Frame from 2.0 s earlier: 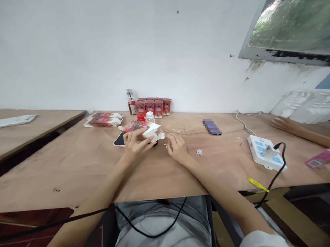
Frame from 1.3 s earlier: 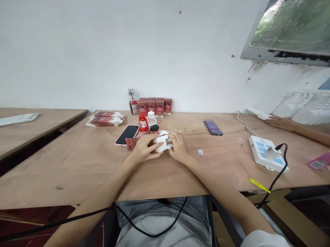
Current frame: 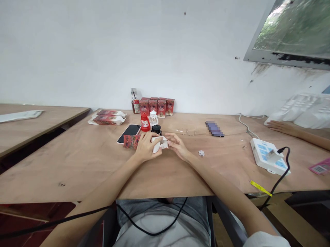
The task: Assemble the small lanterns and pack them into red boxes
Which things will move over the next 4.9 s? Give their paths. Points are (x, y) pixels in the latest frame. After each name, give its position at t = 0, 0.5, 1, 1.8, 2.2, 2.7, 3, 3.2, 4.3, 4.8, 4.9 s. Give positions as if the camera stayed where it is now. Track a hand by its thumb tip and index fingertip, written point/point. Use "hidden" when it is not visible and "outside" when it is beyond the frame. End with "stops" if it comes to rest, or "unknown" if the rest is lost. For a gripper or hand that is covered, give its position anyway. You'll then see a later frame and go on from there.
red cardboard lantern box: (144, 142) (144, 142) (146, 142) (149, 143) (150, 144) (151, 144) (152, 144) (156, 141) (183, 135) stops
left hand: (160, 147)/(163, 138) (159, 146)/(160, 140) (161, 149)/(163, 141) (163, 151)/(164, 145) (163, 150)/(166, 144) (164, 152)/(166, 144) (166, 154)/(169, 149) (168, 159)/(173, 163) (159, 143)/(152, 128) (160, 136)/(153, 127) (162, 133)/(154, 124)
right hand: (167, 142)/(166, 136) (170, 140)/(167, 139) (163, 146)/(166, 142) (162, 150)/(163, 137) (163, 151)/(162, 138) (166, 148)/(163, 139) (168, 146)/(165, 142) (172, 139)/(165, 138) (190, 130)/(186, 130) (188, 128)/(187, 129) (187, 128)/(187, 128)

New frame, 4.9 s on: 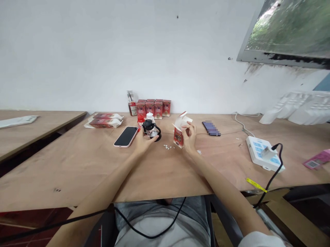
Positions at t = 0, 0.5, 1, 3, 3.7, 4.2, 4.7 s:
small black lantern: (151, 130) (180, 112) (183, 113) (181, 118) (182, 121) (181, 126) (179, 125)
left hand: (158, 134)/(150, 126) (185, 121)/(177, 111) (186, 122)/(179, 106) (184, 123)/(180, 114) (183, 126)/(186, 113) (180, 121)/(183, 117) (177, 119)/(177, 113)
right hand: (183, 128)/(183, 128) (180, 128)/(188, 120) stops

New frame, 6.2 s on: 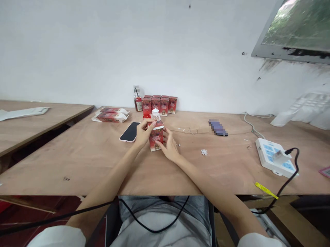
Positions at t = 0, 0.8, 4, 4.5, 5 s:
red cardboard lantern box: (157, 137) (155, 138) (172, 108) stops

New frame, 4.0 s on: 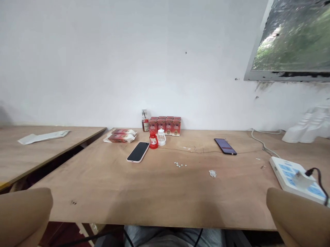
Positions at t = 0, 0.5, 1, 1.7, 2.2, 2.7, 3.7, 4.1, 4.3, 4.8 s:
small red lantern: (153, 140) (153, 140) (153, 140) (157, 143) (165, 150) (166, 153) (166, 155) (167, 156) (166, 155) (165, 153)
silver button battery: hidden hidden hidden hidden hidden (180, 155) (173, 154) (172, 155) (172, 154) hidden

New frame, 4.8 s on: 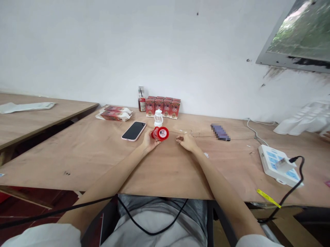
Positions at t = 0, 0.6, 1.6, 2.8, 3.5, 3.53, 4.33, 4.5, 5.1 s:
silver button battery: (177, 140) (173, 131) hidden hidden hidden hidden hidden hidden hidden
silver button battery: hidden hidden hidden (177, 141) (169, 133) (169, 133) (168, 134) hidden hidden
right hand: (177, 140)/(176, 140) (174, 133)/(171, 132) (179, 140)/(177, 138) (177, 141)/(176, 142) (171, 134)/(170, 135) (170, 134)/(169, 135) (169, 134)/(170, 134) (168, 135)/(172, 133) (168, 137)/(169, 134)

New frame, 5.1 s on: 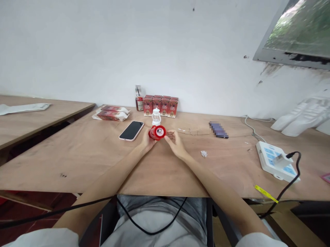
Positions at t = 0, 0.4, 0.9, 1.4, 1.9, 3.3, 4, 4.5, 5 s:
white battery cover: (204, 154) (204, 153) (188, 151) (183, 150) hidden hidden (164, 136) (165, 136) (167, 136)
white battery cover: hidden (205, 151) (186, 140) (184, 141) (179, 142) hidden (185, 140) hidden hidden
right hand: (166, 136)/(166, 132) (203, 152)/(203, 142) (189, 144)/(182, 139) (181, 145)/(179, 142) (178, 141)/(178, 141) (170, 136)/(171, 138) (166, 141)/(162, 143) (167, 140)/(164, 140) (166, 138)/(170, 129)

